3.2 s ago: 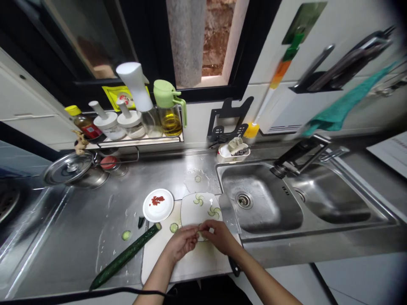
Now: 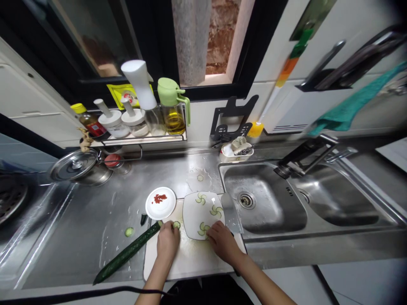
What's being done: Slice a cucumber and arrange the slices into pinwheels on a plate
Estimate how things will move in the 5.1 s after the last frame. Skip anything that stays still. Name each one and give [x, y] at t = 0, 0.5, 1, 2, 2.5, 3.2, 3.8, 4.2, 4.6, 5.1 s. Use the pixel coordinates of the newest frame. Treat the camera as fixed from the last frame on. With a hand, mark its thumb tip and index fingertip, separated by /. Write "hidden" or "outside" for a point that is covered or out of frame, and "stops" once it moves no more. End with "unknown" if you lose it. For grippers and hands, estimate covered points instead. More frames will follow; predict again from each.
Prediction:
thin cucumber slice: [177, 225] [178, 225] [178, 225] [178, 226] [181, 228] [191, 226] [195, 219] [192, 215] [190, 213] [189, 212]
left hand: [174, 227]/[174, 225] [175, 227]/[176, 227] [175, 227]/[175, 228] [175, 228]/[176, 227] [178, 231]/[178, 232] [189, 217]/[192, 228] [193, 220]/[192, 217] [190, 217]/[189, 219] [184, 216]/[184, 220] [183, 216]/[185, 212]
right hand: [210, 235]/[208, 238] [210, 236]/[208, 239] [210, 237]/[208, 241] [209, 238]/[206, 240] [203, 235]/[199, 236] [194, 226]/[192, 229] [201, 221]/[198, 220] [200, 213]/[198, 215] [195, 210]/[194, 213] [193, 210]/[192, 212]

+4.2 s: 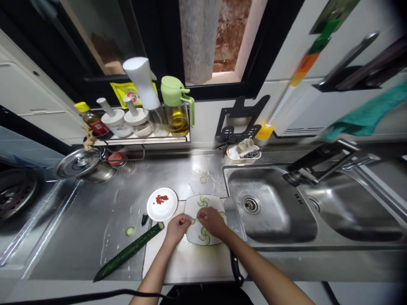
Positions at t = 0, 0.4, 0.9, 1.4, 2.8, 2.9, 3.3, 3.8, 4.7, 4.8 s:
thin cucumber slice: hidden hidden hidden hidden [178, 227] [179, 228] [186, 231] [190, 234] [191, 225] [190, 223]
left hand: [191, 221]/[189, 223] [185, 219]/[185, 223] [183, 219]/[186, 215] [184, 219]/[185, 215] [174, 228]/[176, 229] [175, 229]/[177, 231] [185, 233]/[185, 233] [188, 225]/[189, 232] [191, 221]/[189, 219] [190, 219]/[189, 218]
right hand: [201, 217]/[199, 219] [196, 213]/[195, 216] [194, 213]/[194, 216] [195, 214]/[194, 216] [201, 234]/[199, 237] [201, 235]/[198, 237] [193, 233]/[188, 230] [195, 233]/[192, 237] [196, 231]/[195, 233] [196, 228]/[194, 230]

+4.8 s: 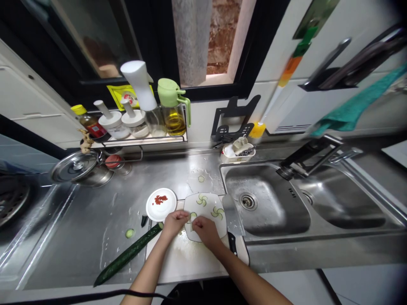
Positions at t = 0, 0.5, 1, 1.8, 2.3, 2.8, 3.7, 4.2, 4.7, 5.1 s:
small red chili piece: hidden hidden hidden hidden hidden [152, 205] [190, 216] stops
left hand: [190, 217]/[189, 216] [187, 211]/[190, 212] [187, 210]/[191, 212] [187, 211]/[190, 214] [160, 209]/[161, 209] [152, 205]/[152, 205] [188, 217]/[190, 222] [188, 216]/[190, 221] stops
right hand: [196, 225]/[194, 228] [196, 218]/[193, 221] [196, 217]/[193, 221] [196, 218]/[193, 221] [200, 226]/[197, 229] [200, 232]/[198, 235] [200, 222]/[197, 224] [196, 218]/[191, 216] stops

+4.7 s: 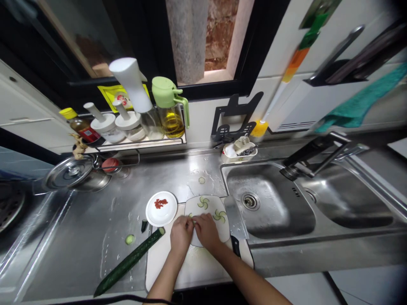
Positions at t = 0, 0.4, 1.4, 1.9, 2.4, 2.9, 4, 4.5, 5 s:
small red chili piece: hidden hidden hidden [154, 208] [189, 205] [205, 204] stops
left hand: [189, 221]/[192, 223] [189, 221]/[192, 223] [154, 207]/[155, 206] [152, 206]/[153, 208] [186, 206]/[188, 206] [203, 203]/[203, 206] [203, 203]/[205, 203] [182, 209]/[183, 207] [153, 207]/[154, 204]
right hand: [197, 223]/[192, 220] [197, 223]/[192, 221] [200, 224]/[197, 224] [202, 226]/[198, 225] [208, 220]/[205, 218] [210, 210]/[206, 205] [209, 208]/[206, 205] [211, 211]/[207, 209] [208, 219]/[204, 218]

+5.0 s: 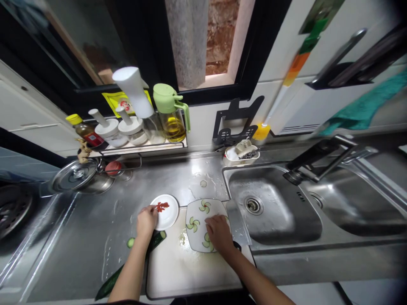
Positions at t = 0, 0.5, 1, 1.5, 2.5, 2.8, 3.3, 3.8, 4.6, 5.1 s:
small red chili piece: hidden hidden [159, 212] [219, 222] stops
small red chili piece: hidden hidden hidden hidden hidden hidden hidden hidden [156, 214] [201, 240]
left hand: [155, 210]/[155, 207] [156, 210]/[157, 209] [159, 211]/[160, 212] [216, 224]/[218, 225] [221, 221]/[221, 224] [221, 221]/[221, 224] [201, 218]/[204, 215] [155, 213]/[155, 211] [153, 214]/[155, 213] [198, 240]/[201, 242]
right hand: [209, 224]/[205, 222] [209, 225]/[205, 224] [217, 229]/[212, 226] [232, 236]/[227, 231] [229, 231]/[223, 222] [229, 230]/[224, 223] [229, 232]/[224, 228] [217, 235]/[212, 234] [216, 237]/[212, 236] [220, 243]/[215, 241]

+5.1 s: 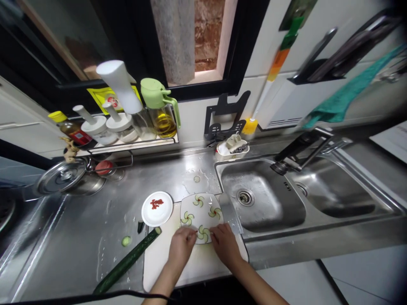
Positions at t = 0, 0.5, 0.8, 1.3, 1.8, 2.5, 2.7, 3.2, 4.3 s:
white square plate with dark rim: [202, 218] [202, 218] [202, 218] [202, 218] [202, 218] [202, 218] [202, 218] [202, 219] [193, 225]
small red chili piece: [196, 232] [203, 234] stops
left hand: [192, 233]/[196, 234] [200, 235]/[203, 237] [201, 236]/[204, 238] [200, 236]/[204, 234] [200, 236]/[204, 235] [185, 233]/[180, 225] [187, 232]/[182, 225] [189, 232]/[186, 226] [176, 243]/[173, 233]
right hand: [213, 233]/[209, 232] [212, 237]/[206, 234] [211, 237]/[204, 233] [209, 238]/[205, 236] [210, 237]/[205, 235] [224, 226]/[221, 217] [224, 223]/[221, 215] [223, 220]/[220, 215] [216, 228]/[216, 221]

